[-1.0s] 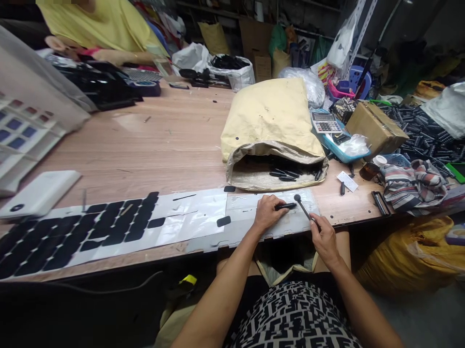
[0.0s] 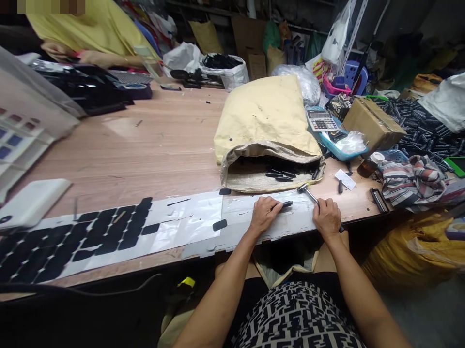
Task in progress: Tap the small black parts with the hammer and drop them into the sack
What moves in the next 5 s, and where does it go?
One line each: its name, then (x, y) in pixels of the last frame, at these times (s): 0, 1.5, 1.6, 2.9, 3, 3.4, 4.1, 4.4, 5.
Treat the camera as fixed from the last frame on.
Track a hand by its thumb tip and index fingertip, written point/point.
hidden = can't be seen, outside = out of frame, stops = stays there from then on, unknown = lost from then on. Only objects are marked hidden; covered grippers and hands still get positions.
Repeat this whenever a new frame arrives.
small metal hammer: (315, 201) (314, 201) (313, 200) (301, 218) (302, 218) (317, 202) (319, 198) stops
small black stick-shaped part: hidden (284, 185) (285, 197) (283, 206) (283, 207) (288, 207) (288, 207) (293, 228) hidden
left hand: (281, 204)/(282, 208) (282, 190)/(283, 187) (283, 200)/(284, 197) (286, 209)/(286, 206) (287, 209)/(286, 206) (286, 210)/(285, 207) (283, 203)/(281, 212) (287, 222)/(286, 228) (274, 183)/(274, 177)
right hand: (318, 205)/(319, 202) (317, 206)/(318, 203) (317, 206)/(318, 203) (308, 226)/(302, 218) (309, 226)/(304, 218) (323, 210)/(320, 203) (323, 204)/(322, 197) stops

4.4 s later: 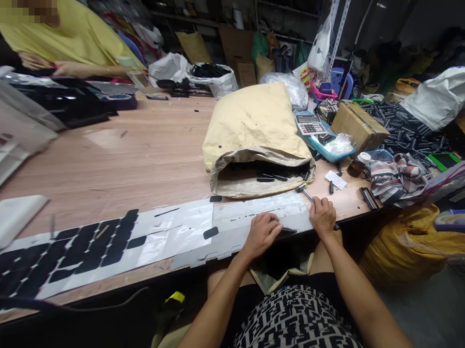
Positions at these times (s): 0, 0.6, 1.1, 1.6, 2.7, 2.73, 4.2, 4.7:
small metal hammer: (310, 199) (311, 199) (310, 198) (312, 198) (293, 220) (293, 219) (310, 194) (309, 195)
small black stick-shaped part: (265, 180) (265, 180) (269, 187) (280, 211) (274, 211) (275, 211) (282, 209) hidden
left hand: (280, 225)/(280, 230) (265, 186)/(265, 180) (267, 192)/(266, 190) (277, 214)/(276, 210) (277, 214)/(276, 210) (277, 214)/(276, 210) (276, 212)/(277, 217) (283, 248)/(282, 241)
right hand: (315, 205)/(314, 198) (315, 205)/(314, 199) (314, 205)/(314, 198) (316, 205)/(314, 197) (300, 225)/(295, 219) (300, 225)/(295, 219) (314, 201)/(313, 195) (313, 202)/(313, 195)

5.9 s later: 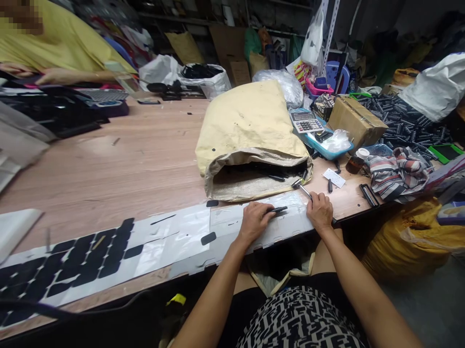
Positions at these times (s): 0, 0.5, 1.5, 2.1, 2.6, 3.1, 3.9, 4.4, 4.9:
small metal hammer: (308, 194) (309, 196) (291, 222) (308, 196) stops
small black stick-shaped part: (278, 209) (277, 212) (273, 212) (277, 211) (283, 228) hidden hidden hidden hidden
small black stick-shaped part: (277, 178) (277, 178) (277, 178) (277, 178) (277, 178) (277, 178) (275, 180) (274, 181) (278, 214)
left hand: (272, 211)/(273, 209) (274, 214)/(275, 210) (276, 214)/(275, 210) (275, 214)/(275, 210) (278, 231)/(280, 227) (281, 201)/(279, 201) unknown
right hand: (312, 201)/(311, 195) (313, 203)/(310, 196) (299, 229)/(293, 221) (313, 202)/(312, 196) stops

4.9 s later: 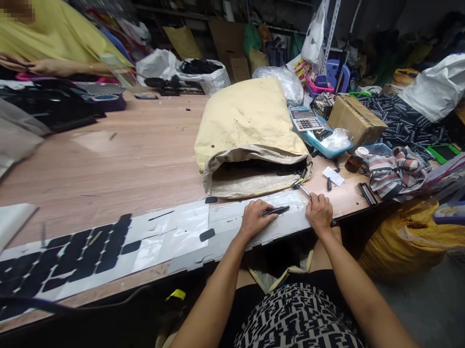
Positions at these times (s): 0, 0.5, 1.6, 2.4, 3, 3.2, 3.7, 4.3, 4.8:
small metal hammer: (307, 195) (293, 211) (303, 198) (305, 195) (305, 195) (305, 195) (304, 195) (305, 195) (296, 210)
small black stick-shaped part: hidden hidden hidden hidden hidden hidden (281, 177) (277, 209) (276, 209)
left hand: (274, 213)/(273, 209) (273, 213)/(272, 208) (273, 212)/(272, 209) (273, 209)/(274, 211) (283, 223)/(281, 219) (281, 185)/(280, 181) (278, 181)/(278, 179) (275, 213)/(274, 208) (273, 213)/(273, 208)
right hand: (311, 201)/(311, 194) (302, 217)/(296, 210) (310, 206)/(306, 199) (310, 202)/(309, 194) (309, 202)/(309, 195) (309, 202)/(308, 195) (309, 203)/(308, 195) (310, 201)/(309, 195) (303, 217)/(298, 208)

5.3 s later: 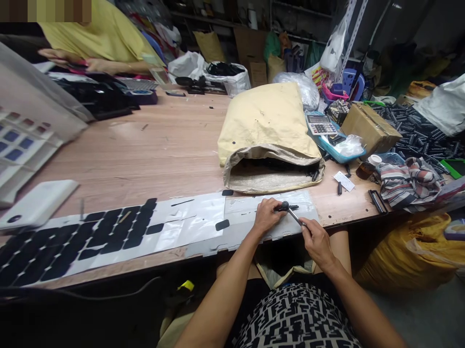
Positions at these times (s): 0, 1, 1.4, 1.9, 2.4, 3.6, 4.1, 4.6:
small metal hammer: (298, 219) (316, 191) (315, 193) (314, 193) (315, 194) (302, 219) (302, 218) (318, 195)
small black stick-shaped part: (286, 208) (289, 206) (291, 216) hidden hidden hidden hidden hidden
left hand: (284, 211)/(284, 208) (284, 207)/(285, 208) (284, 215)/(285, 221) (288, 219)/(289, 212) (275, 173)/(273, 171) (286, 211)/(285, 208) stops
right hand: (306, 226)/(299, 218) (320, 198)/(318, 192) (318, 199)/(318, 193) (319, 200)/(317, 193) (318, 201)/(317, 194) (308, 229)/(302, 216) (310, 227)/(305, 215) (323, 204)/(321, 195)

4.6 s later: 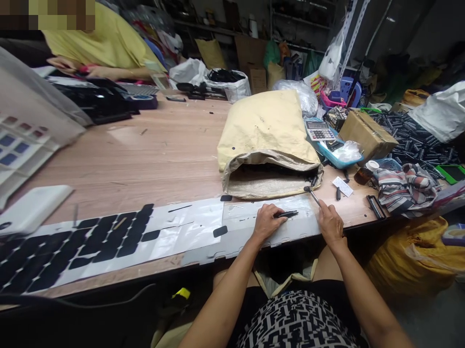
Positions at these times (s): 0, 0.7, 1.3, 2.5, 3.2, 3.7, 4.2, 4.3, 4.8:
small metal hammer: (317, 201) (312, 204) (312, 204) (299, 224) (301, 224) (316, 204) stops
small black stick-shaped part: hidden hidden hidden (284, 214) (284, 214) (286, 215) (295, 251) hidden hidden
left hand: (284, 217)/(284, 215) (297, 259)/(295, 252) (283, 178)/(283, 178) (285, 218)/(283, 198) (284, 217)/(284, 201) (285, 216)/(287, 213) (294, 252)/(296, 245) (295, 249)/(296, 237) (275, 178)/(277, 174)
right hand: (321, 210)/(320, 201) (318, 211)/(316, 202) (317, 214)/(316, 203) (307, 232)/(301, 223) (310, 233)/(304, 224) (323, 211)/(320, 204) stops

